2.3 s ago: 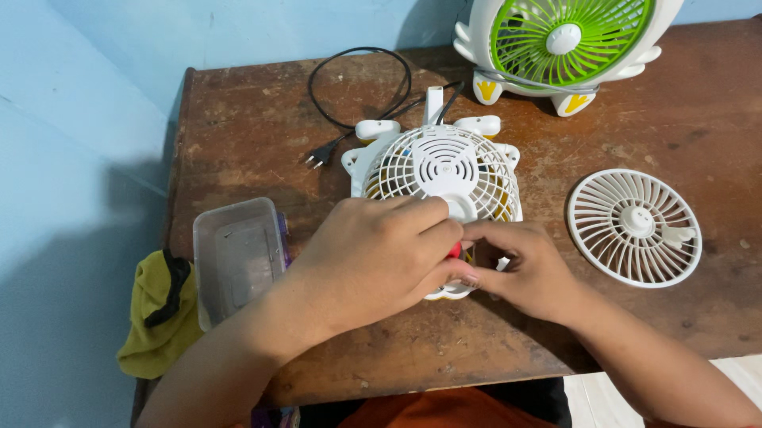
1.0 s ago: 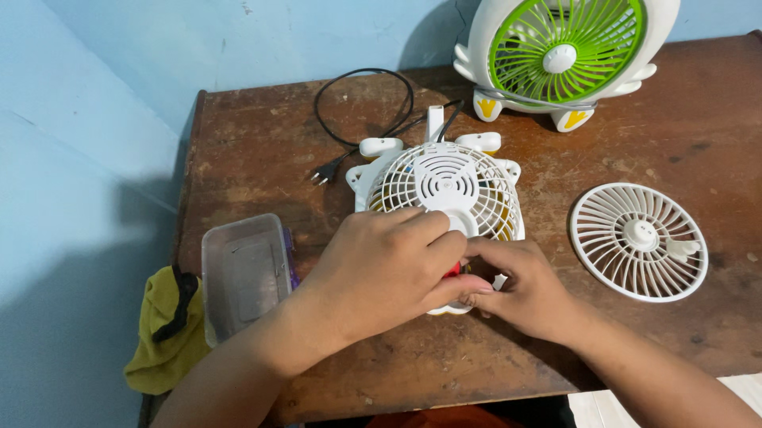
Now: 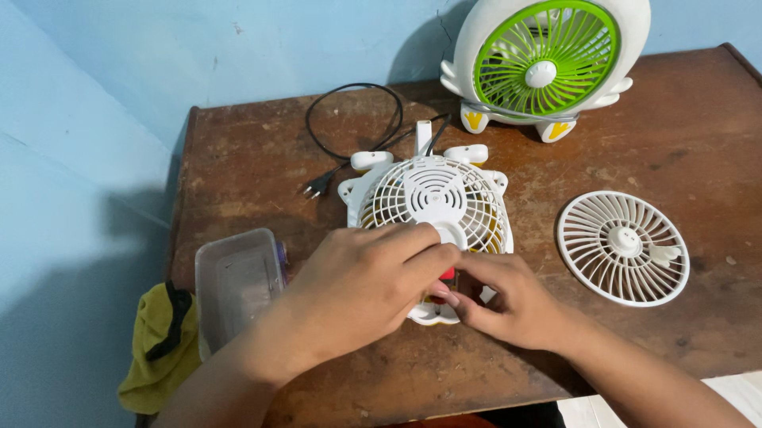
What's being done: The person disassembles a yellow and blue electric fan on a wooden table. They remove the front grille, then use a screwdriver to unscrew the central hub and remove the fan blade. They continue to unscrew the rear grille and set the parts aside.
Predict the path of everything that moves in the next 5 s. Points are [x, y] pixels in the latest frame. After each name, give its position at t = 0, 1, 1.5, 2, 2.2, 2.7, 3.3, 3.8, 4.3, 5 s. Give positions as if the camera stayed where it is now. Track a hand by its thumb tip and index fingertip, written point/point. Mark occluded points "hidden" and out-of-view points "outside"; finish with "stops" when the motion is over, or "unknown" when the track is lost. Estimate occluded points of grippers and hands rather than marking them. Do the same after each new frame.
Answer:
red and black screwdriver: [446, 275] [429, 260] [458, 274] [407, 227] [393, 201] [412, 199] [398, 189] [404, 188] [408, 199] [423, 206]
white and yellow fan body: [430, 221] [425, 229] [425, 229] [396, 213] [390, 196] [381, 181] [383, 182] [392, 188] stops
left hand: [444, 295]/[446, 262] [431, 273]/[420, 230] [483, 281]/[474, 263] [432, 218]/[423, 206] [414, 192]/[404, 179] [435, 205]/[420, 169] [400, 176]/[390, 163] [414, 189]/[396, 165] [427, 207]/[407, 173] [423, 209]/[435, 174]
right hand: [449, 307]/[436, 264] [516, 246]/[510, 235] [499, 282]/[482, 278] [485, 209]/[482, 196] [474, 217]/[471, 206] [459, 269]/[449, 268] [456, 260]/[425, 252] [448, 254]/[429, 248] stops

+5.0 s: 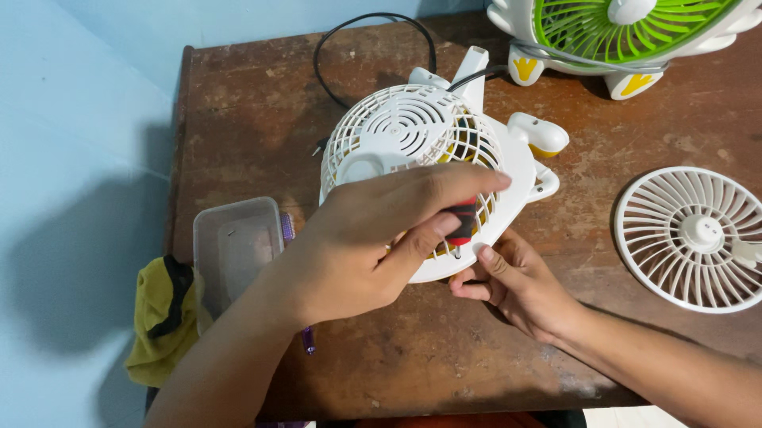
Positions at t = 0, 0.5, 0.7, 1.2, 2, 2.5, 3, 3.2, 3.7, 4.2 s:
red and black screwdriver: [461, 222] [451, 216] [461, 229] [443, 213] [417, 216] [427, 223] [437, 217] [424, 212] [438, 211] [458, 207]
left hand: [461, 224]/[482, 181] [452, 204]/[473, 169] [469, 222]/[491, 187] [441, 202]/[463, 179] [464, 228]/[446, 182] [418, 211]/[444, 196] [436, 226]/[450, 188] [448, 232]/[450, 186] [447, 224]/[462, 173] [446, 217]/[478, 175]

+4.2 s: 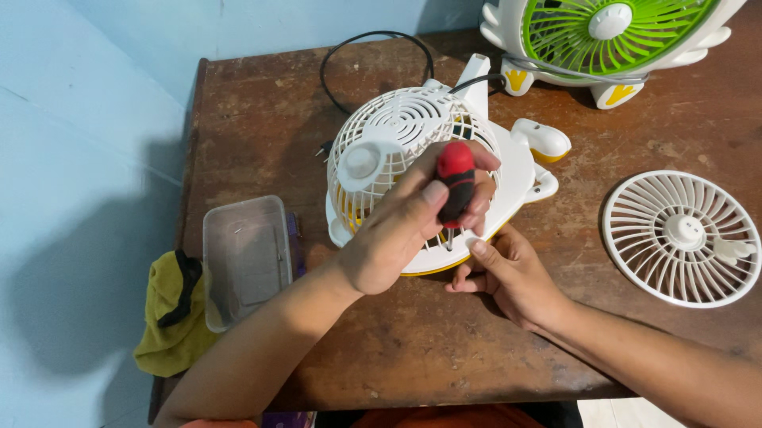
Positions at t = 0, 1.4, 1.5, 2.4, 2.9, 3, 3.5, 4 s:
red and black screwdriver: [455, 194] [424, 181] [422, 181] [493, 134] [491, 130] [489, 132] [486, 132] [500, 141]
white and yellow fan body: [427, 180] [425, 179] [425, 179] [406, 179] [398, 182] stops
left hand: [444, 200]/[472, 168] [451, 197]/[443, 165] [448, 199]/[440, 165] [490, 114]/[494, 92] [497, 125]/[496, 88] [495, 125]/[495, 90] [495, 122]/[498, 98] [494, 130]/[519, 114]
right hand: [477, 240]/[462, 235] [480, 244]/[471, 213] [492, 234]/[468, 215] [491, 221]/[508, 184] [536, 198]/[482, 197] stops

